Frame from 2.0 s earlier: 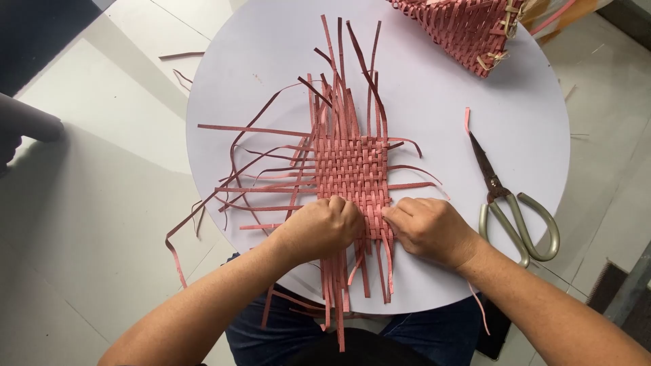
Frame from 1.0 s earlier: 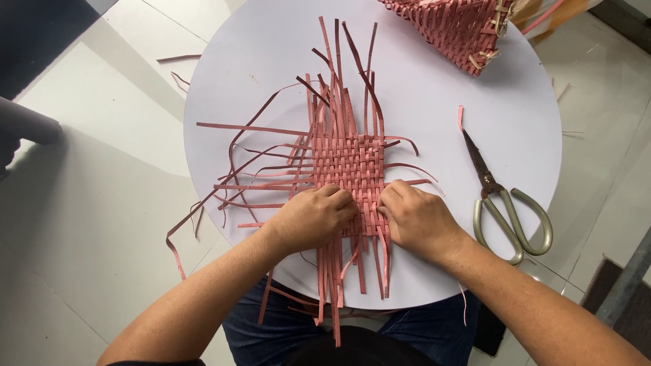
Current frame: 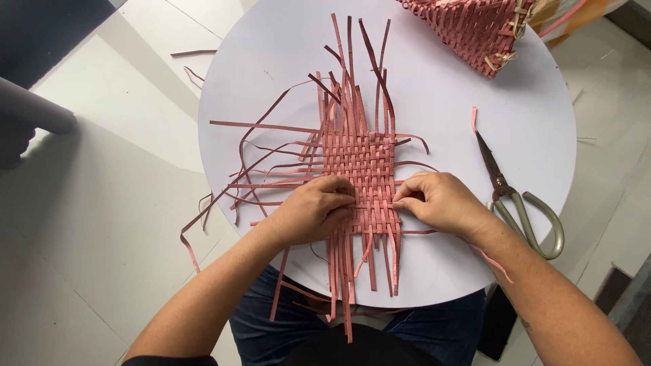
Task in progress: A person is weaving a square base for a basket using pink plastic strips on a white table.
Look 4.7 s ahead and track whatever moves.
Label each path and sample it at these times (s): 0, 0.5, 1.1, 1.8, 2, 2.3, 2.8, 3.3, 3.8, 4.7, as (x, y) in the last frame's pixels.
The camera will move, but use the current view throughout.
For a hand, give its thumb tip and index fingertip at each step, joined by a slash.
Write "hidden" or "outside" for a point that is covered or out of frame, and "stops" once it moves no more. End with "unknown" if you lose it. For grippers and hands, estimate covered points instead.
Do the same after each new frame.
right hand: (398, 202)/(395, 202) (398, 204)/(399, 205) (400, 200)/(401, 199) (399, 191)/(399, 191) (370, 204)/(363, 199) (394, 192)/(386, 182) (397, 203)/(395, 203) (388, 195)/(388, 199) (388, 196)/(394, 196) (389, 198)/(397, 197)

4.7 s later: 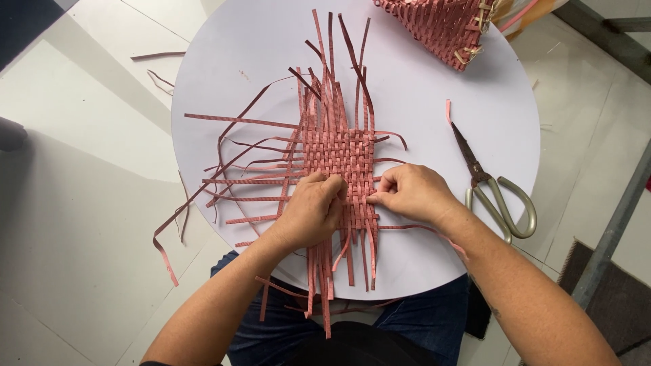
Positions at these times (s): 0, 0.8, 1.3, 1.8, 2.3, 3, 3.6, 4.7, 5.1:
pink woven square basket base: (339, 179) (338, 179) (338, 180) (338, 177) (335, 181) (335, 167) (348, 155) (356, 160) (356, 158)
left hand: (337, 200)/(341, 199) (335, 204)/(336, 202) (336, 203)/(335, 203) (331, 188)/(334, 179) (329, 188)/(331, 176) (265, 236)/(249, 236) (242, 260)/(247, 238) (343, 184)/(345, 173) (339, 182)/(340, 176)
right hand: (373, 200)/(380, 200) (365, 198)/(389, 202) (367, 198)/(399, 205) (346, 196)/(335, 191) (357, 187)/(344, 186) (343, 186)/(337, 192) (361, 162)/(350, 174) (352, 187)/(360, 196) (357, 191)/(359, 196)

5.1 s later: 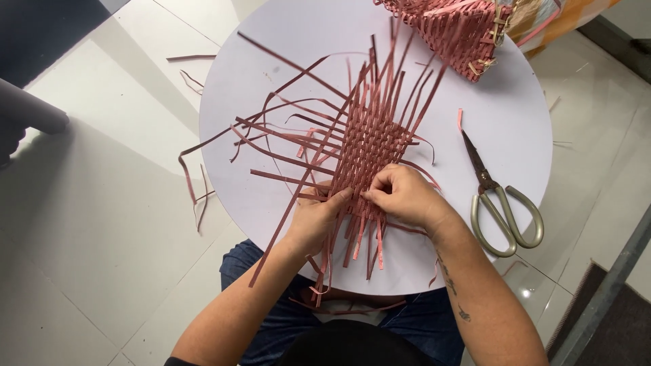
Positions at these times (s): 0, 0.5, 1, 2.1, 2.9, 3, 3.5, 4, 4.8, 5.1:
left hand: (354, 185)/(355, 179) (356, 188)/(358, 185) (357, 193)/(358, 184) (352, 194)/(356, 185) (354, 194)/(357, 185) (356, 194)/(360, 184) (353, 191)/(357, 186) (351, 200)/(354, 196) stops
right hand: (370, 195)/(371, 200) (367, 196)/(371, 201) (370, 199)/(371, 204) (363, 195)/(366, 198) (363, 193)/(365, 188) (360, 192)/(365, 189) (358, 193)/(367, 192) (365, 184)/(370, 183) (358, 191)/(355, 192) (363, 195)/(360, 193)

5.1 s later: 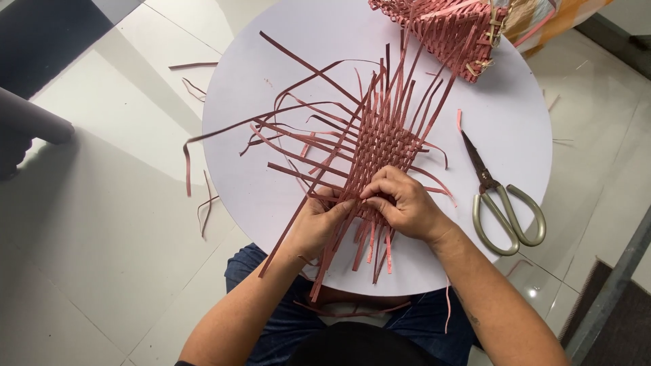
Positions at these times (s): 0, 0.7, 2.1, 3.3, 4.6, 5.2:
pink woven square basket base: (381, 168) (379, 168) (386, 172) (379, 186) (369, 190) (372, 189)
left hand: (354, 200)/(353, 196) (355, 202)/(355, 197) (357, 203)/(359, 198) (334, 249)/(322, 211) (347, 218)/(352, 216) (346, 220)/(360, 216)
right hand: (365, 198)/(362, 197) (363, 201)/(365, 204) (372, 204)/(374, 198) (390, 253)/(393, 217) (377, 231)/(371, 210) (384, 232)/(373, 213)

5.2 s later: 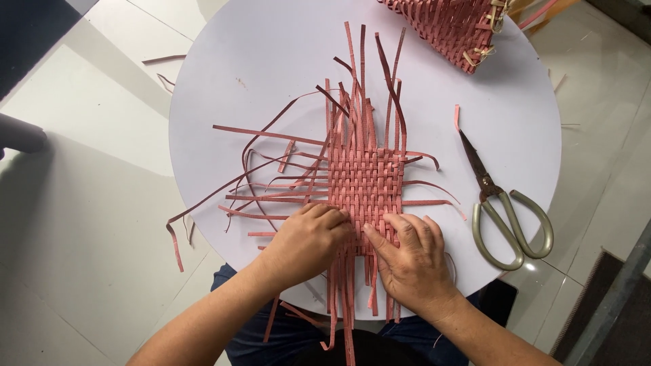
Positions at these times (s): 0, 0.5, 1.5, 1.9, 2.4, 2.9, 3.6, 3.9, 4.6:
pink woven square basket base: (365, 200) (365, 201) (366, 206) (365, 205) (367, 205) (370, 210) (349, 206) (343, 197) (356, 199)
left hand: (338, 234)/(352, 229) (343, 230)/(349, 227) (371, 246)/(370, 232) (394, 254)/(394, 227) (389, 247)/(388, 237) (390, 251)/(397, 223) (403, 201)/(408, 180) (414, 193)/(419, 185) (423, 185)/(417, 193)
right hand: (380, 248)/(367, 227) (400, 238)/(395, 219) (404, 263)/(396, 245) (413, 247)/(419, 222) (450, 224)/(452, 208) (443, 245)/(427, 246) (424, 190)/(421, 189) (443, 195)/(441, 194) (516, 239)/(520, 213)

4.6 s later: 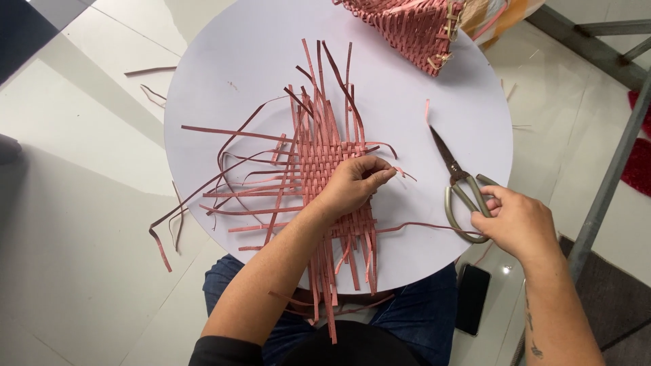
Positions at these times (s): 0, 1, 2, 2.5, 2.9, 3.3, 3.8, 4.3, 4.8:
large metal scissors: (462, 180) (433, 212) (455, 194) (450, 171) (447, 168) stops
left hand: (393, 172)/(389, 180) (391, 172)/(394, 179) (389, 170)/(391, 173) (353, 143)/(363, 155) (361, 182)/(360, 181) (353, 233)/(357, 205) (357, 240)/(356, 207) stops
right hand: (476, 216)/(479, 194) (410, 259)/(444, 207) (435, 214)/(448, 234) (447, 194)/(468, 176) (446, 192)/(467, 176) (437, 274)/(444, 258) (389, 194)/(394, 180) (375, 195)/(370, 183) (367, 177)/(363, 178)

